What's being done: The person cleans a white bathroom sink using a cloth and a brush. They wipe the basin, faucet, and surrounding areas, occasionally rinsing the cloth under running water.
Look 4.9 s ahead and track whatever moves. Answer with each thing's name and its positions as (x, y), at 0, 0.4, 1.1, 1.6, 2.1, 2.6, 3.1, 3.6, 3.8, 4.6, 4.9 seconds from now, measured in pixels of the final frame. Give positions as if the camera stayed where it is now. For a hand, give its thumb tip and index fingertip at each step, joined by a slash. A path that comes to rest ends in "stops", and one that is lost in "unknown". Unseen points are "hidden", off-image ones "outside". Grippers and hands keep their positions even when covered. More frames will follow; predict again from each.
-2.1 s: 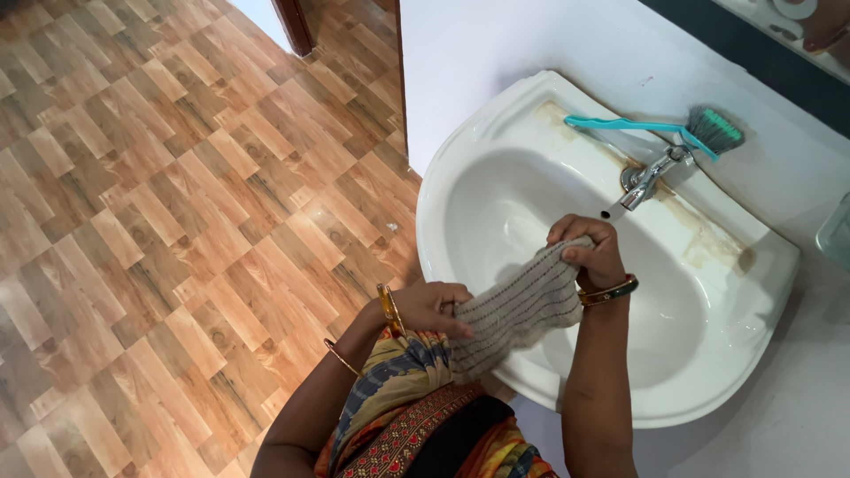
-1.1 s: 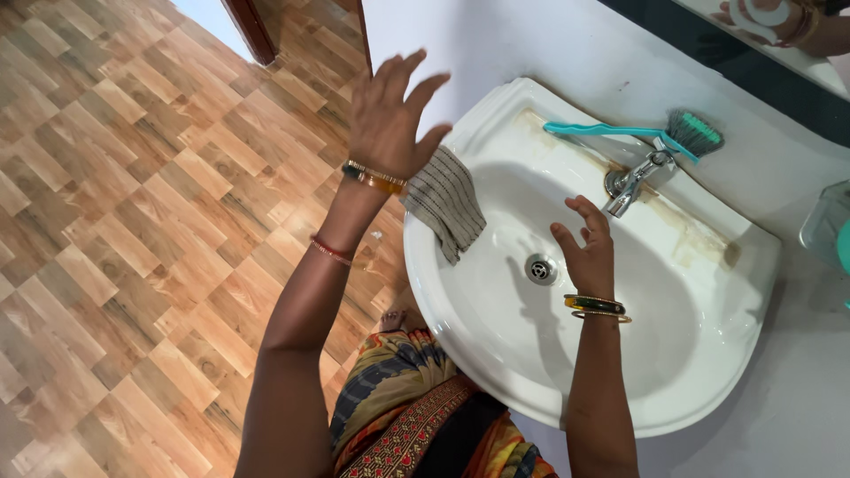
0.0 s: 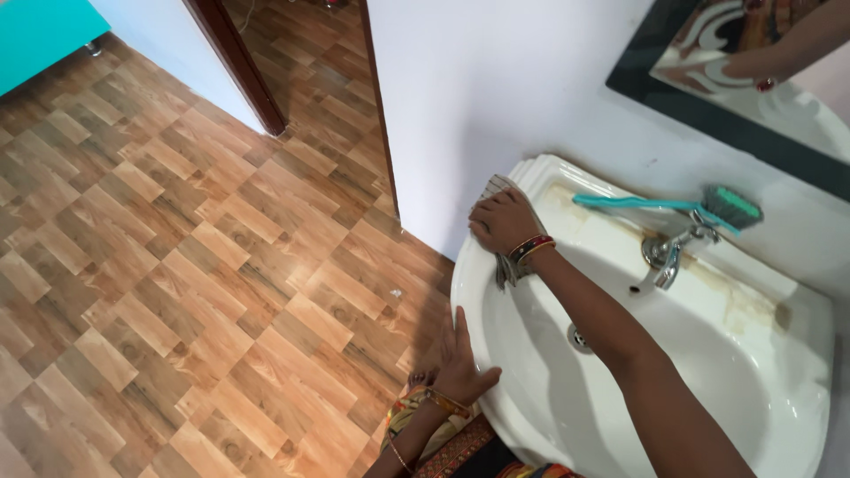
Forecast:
grey striped cloth: (505, 228) (528, 197) (516, 215) (514, 229) (599, 249) (577, 312) (476, 290) (551, 266) (552, 287) (574, 459) outside
left hand: (499, 372)/(455, 309) (499, 371)/(458, 307) (498, 367)/(456, 308) (493, 361)/(454, 310) (497, 356)/(456, 309) (502, 360)/(460, 313) (500, 351)/(458, 311) (503, 354)/(462, 307) (500, 354)/(460, 309) (422, 390)/(418, 352) (332, 445)/(337, 417)
right hand: (474, 224)/(476, 221) (501, 181)/(506, 175) (472, 214)/(482, 200) (497, 253)/(495, 229) (567, 276)/(579, 245) (523, 306)/(539, 278) (470, 296)/(451, 284) (527, 278)/(532, 254) (525, 297)/(532, 271) (556, 396)/(551, 375) (599, 448)/(604, 449)

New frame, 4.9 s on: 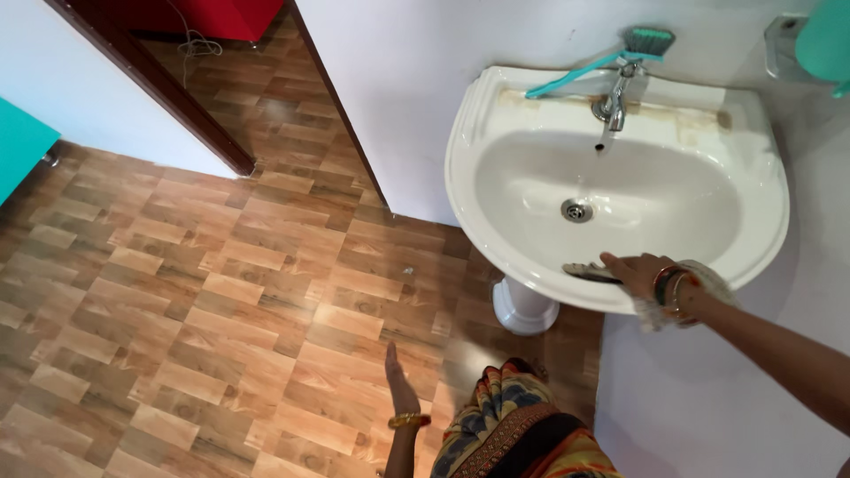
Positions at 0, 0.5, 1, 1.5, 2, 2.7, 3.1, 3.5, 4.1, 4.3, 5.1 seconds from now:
grey striped cloth: (651, 287) (501, 230) (573, 285) (707, 282) (595, 283) (480, 194) (522, 249) (593, 293) (612, 305) (577, 295) (588, 300)
left hand: (400, 354)/(395, 341) (394, 372)/(399, 355) (466, 347)/(476, 340) (521, 290)/(492, 254) (472, 320)/(454, 302) (488, 290)/(460, 261) (495, 230)/(486, 201) (575, 300)/(576, 266) (583, 321)/(597, 290) (515, 298)/(537, 268) (562, 309)/(566, 269)
right hand: (603, 263)/(609, 270) (462, 232)/(461, 200) (554, 310)/(543, 302) (694, 283)/(696, 270) (569, 315)/(560, 281) (458, 219)/(455, 183) (508, 280)/(493, 252) (593, 321)/(585, 305) (618, 331)/(614, 312) (556, 323)/(561, 289) (599, 312)/(596, 303)

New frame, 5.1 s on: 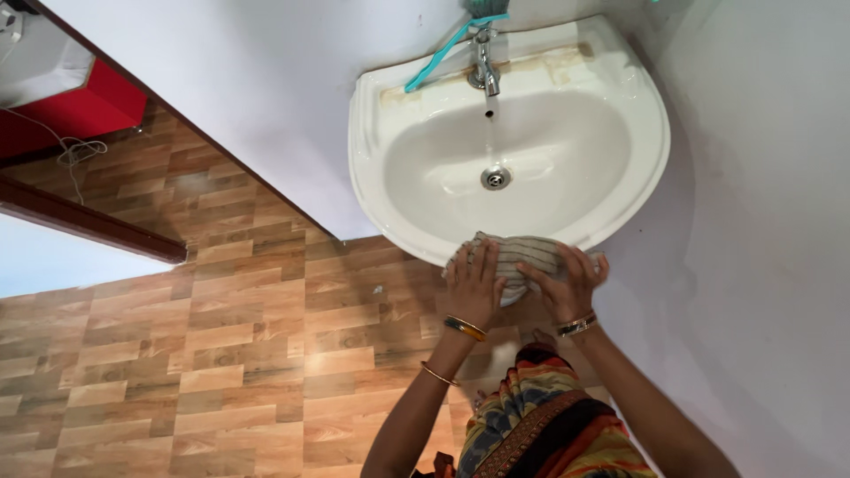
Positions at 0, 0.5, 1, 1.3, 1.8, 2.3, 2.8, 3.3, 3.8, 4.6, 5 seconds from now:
grey striped cloth: (521, 263) (533, 257) (608, 220) (621, 192) (638, 139) (610, 87) (593, 66) (585, 58) (570, 67) (510, 92) (517, 107)
left hand: (504, 279)/(492, 242) (525, 278)/(516, 243) (596, 266)/(590, 222) (624, 240)/(609, 201) (659, 189)/(634, 158) (625, 132)/(609, 107) (598, 104)/(588, 89) (587, 92)/(577, 80) (567, 101)/(560, 90) (491, 176)/(483, 162) (470, 143)/(463, 132)
right hand: (535, 269)/(526, 263) (550, 251)/(590, 240) (607, 202)/(640, 171) (612, 182)/(628, 151) (625, 130)/(643, 88) (600, 73)/(618, 36) (593, 46)/(604, 27) (584, 44)/(593, 27) (564, 67)/(567, 37) (503, 85)/(495, 61) (515, 82)/(507, 84)

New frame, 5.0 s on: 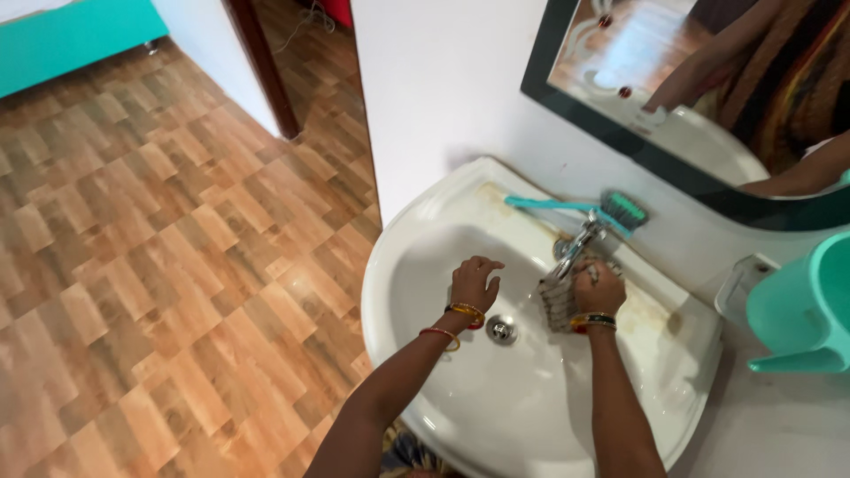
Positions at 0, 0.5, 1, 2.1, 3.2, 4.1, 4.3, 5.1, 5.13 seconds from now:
grey striped cloth: (568, 292) (570, 286) (571, 281) (576, 281) (513, 302) (502, 305) (499, 306) (503, 311) (502, 313)
teal scrub brush: (579, 207) (575, 204) (574, 210) (577, 195) (566, 202) (635, 268) (647, 263) (635, 273) (635, 273)
left hand: (497, 279)/(501, 265) (548, 227)/(552, 192) (533, 218)/(550, 203) (535, 197)/(562, 181) (533, 204)/(536, 191) (612, 230)/(639, 239) (625, 220)/(655, 224) (493, 312)/(498, 280) (493, 317)/(497, 284)
right hand: (587, 272)/(580, 265) (584, 268)/(579, 263) (584, 268)/(577, 261) (575, 274)/(573, 267) (500, 317)/(496, 313) (484, 320)/(482, 316) (485, 318)/(484, 316) (532, 295)/(518, 274) (531, 296)/(517, 275)

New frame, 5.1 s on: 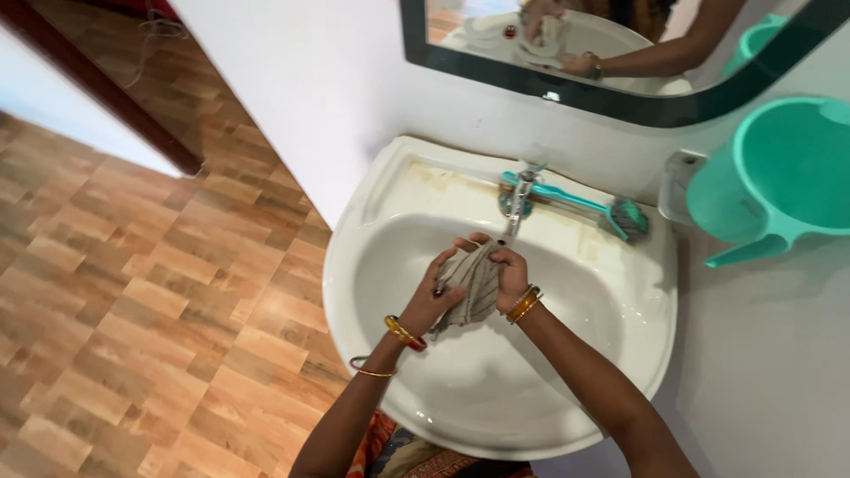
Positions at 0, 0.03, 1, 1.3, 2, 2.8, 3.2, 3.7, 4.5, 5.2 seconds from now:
grey striped cloth: (471, 283) (472, 284) (401, 331) (414, 335) (352, 325) (420, 322) (412, 350) (415, 329) (410, 340) (391, 358)
left hand: (463, 290)/(457, 254) (464, 294)/(457, 258) (361, 325)/(365, 320) (352, 327)/(358, 320) (332, 300)/(345, 290) (393, 345)/(405, 309) (389, 330)/(398, 307) (401, 348)/(384, 297) (394, 353)/(404, 316) (363, 349)/(378, 324)
right hand: (494, 256)/(474, 240) (493, 258)/(473, 242) (441, 324)/(438, 312) (470, 343)/(458, 316) (412, 335)/(408, 274) (438, 271)/(420, 282) (434, 345)/(431, 342) (449, 340)/(448, 324) (430, 358)/(431, 330) (428, 352)/(424, 339)

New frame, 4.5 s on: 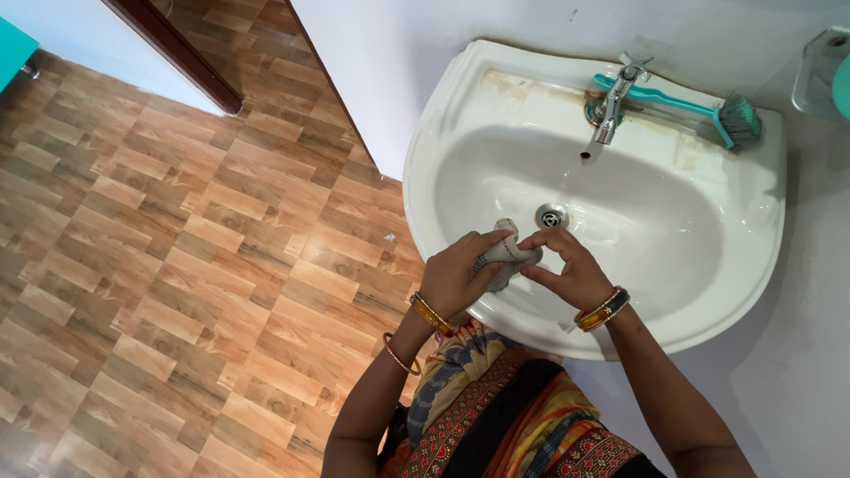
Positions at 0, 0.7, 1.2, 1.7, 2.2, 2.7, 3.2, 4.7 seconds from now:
grey striped cloth: (507, 255) (488, 274) (441, 222) (435, 237) (431, 248) (418, 164) (428, 130) (519, 110)
left hand: (498, 265)/(507, 228) (465, 263)/(475, 239) (417, 232)/(428, 216) (405, 261)/(404, 249) (392, 263)/(412, 246) (415, 237)/(402, 219) (438, 223)/(416, 208) (472, 233)/(431, 213)
right hand: (524, 274)/(523, 247) (522, 268)/(514, 257) (474, 267)/(470, 245) (454, 235)/(435, 222) (431, 279)/(412, 262) (395, 189)/(399, 184) (398, 122)/(413, 126) (492, 117)/(506, 87)

